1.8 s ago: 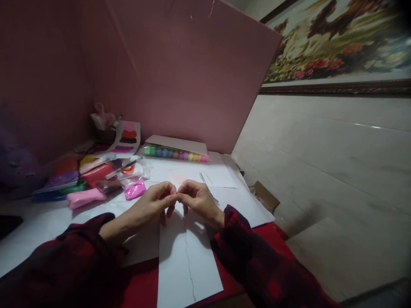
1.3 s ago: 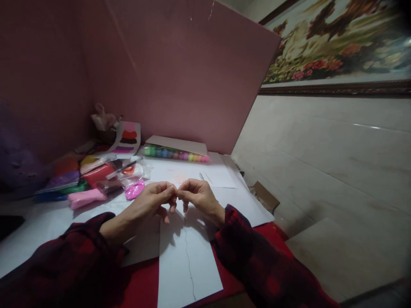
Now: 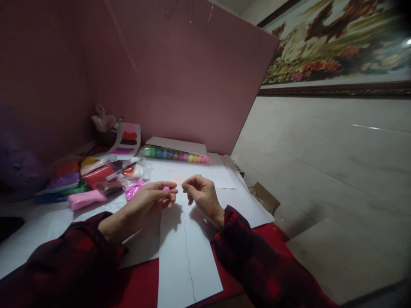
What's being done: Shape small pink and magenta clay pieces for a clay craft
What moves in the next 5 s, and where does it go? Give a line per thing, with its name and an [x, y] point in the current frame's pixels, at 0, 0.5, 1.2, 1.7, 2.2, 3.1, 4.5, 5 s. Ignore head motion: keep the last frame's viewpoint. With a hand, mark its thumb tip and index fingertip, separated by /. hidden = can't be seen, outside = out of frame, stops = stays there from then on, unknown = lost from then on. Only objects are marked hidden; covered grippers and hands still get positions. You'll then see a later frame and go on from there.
small magenta clay piece: [166, 189] [174, 188] [171, 188] [170, 188] [177, 192] [177, 193] [177, 189] [176, 185]
right hand: [182, 184]/[185, 189] [183, 185]/[184, 188] [190, 178]/[187, 189] [185, 181]/[187, 188] [175, 196]/[176, 189] [175, 194]/[180, 195] [174, 191]/[177, 191] [181, 183]/[184, 185]

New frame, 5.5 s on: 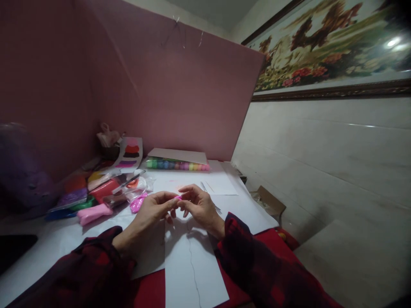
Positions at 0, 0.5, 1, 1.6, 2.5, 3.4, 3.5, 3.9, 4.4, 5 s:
left hand: [183, 199]/[181, 202] [181, 199]/[178, 201] [178, 198]/[175, 196] [181, 198]/[176, 209] [179, 196]/[178, 194] [181, 198]/[180, 201] [182, 199]/[179, 205] [178, 197]/[174, 195] [182, 200]/[178, 199] [181, 200]/[178, 203]
right hand: [177, 202]/[179, 195] [178, 202]/[183, 202] [185, 190]/[189, 193] [177, 206]/[179, 203] [182, 194]/[186, 194] [178, 202]/[179, 201] [177, 205]/[179, 204] [180, 199]/[183, 197] [176, 206]/[176, 198] [178, 205]/[180, 203]

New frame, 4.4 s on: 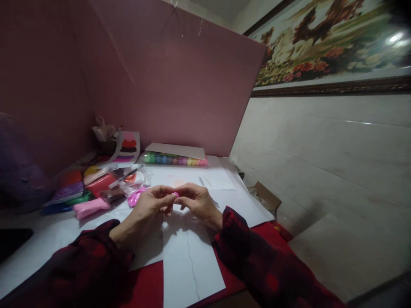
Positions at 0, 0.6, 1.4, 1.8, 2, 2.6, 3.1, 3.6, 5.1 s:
right hand: [174, 200]/[173, 192] [175, 199]/[177, 197] [176, 193]/[180, 195] [174, 200]/[177, 199] [175, 197]/[179, 197] [175, 197]/[178, 197] [178, 189]/[180, 193] [174, 200]/[178, 197] [174, 200]/[176, 197]

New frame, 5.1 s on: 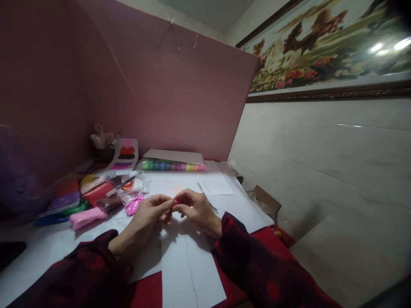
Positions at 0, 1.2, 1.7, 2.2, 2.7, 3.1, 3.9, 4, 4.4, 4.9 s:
right hand: [173, 207]/[175, 204] [173, 204]/[175, 199] [173, 205]/[176, 204] [178, 196]/[180, 196] [173, 204]/[176, 204] [174, 205]/[175, 206] [177, 198]/[174, 197] [174, 202]/[173, 196] [175, 205]/[175, 202] [173, 203]/[178, 204]

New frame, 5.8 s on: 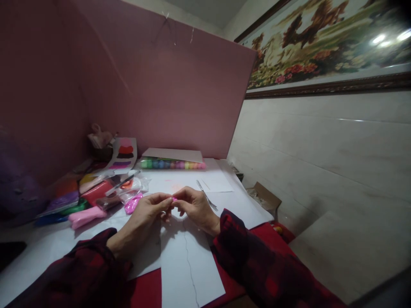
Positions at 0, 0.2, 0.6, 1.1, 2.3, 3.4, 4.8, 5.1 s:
left hand: [176, 198]/[175, 202] [176, 199]/[173, 203] [174, 197]/[172, 193] [177, 198]/[177, 200] [176, 197]/[174, 203] [176, 198]/[175, 198] [176, 199]/[173, 198] [177, 198]/[175, 203]
right hand: [172, 202]/[173, 201] [172, 202]/[174, 202] [177, 194]/[179, 195] [171, 204]/[171, 200] [172, 204]/[173, 197] [174, 198]/[172, 196] [176, 194]/[178, 196] [171, 203]/[172, 194]

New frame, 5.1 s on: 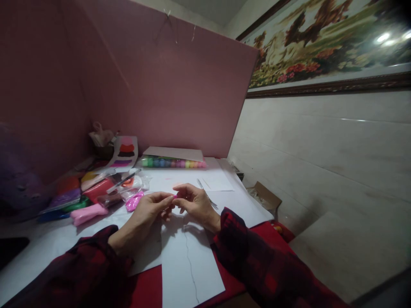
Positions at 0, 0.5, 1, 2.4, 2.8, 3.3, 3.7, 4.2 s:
left hand: [177, 196]/[176, 201] [177, 197]/[174, 201] [171, 193]/[168, 192] [179, 198]/[177, 204] [176, 195]/[174, 201] [178, 198]/[178, 198] [175, 194]/[174, 203] [178, 198]/[178, 202]
right hand: [172, 201]/[173, 192] [173, 200]/[175, 202] [177, 193]/[180, 187] [175, 200]/[175, 201] [175, 198]/[172, 198] [178, 199]/[173, 200] [173, 201]/[175, 199] [177, 200]/[176, 202]

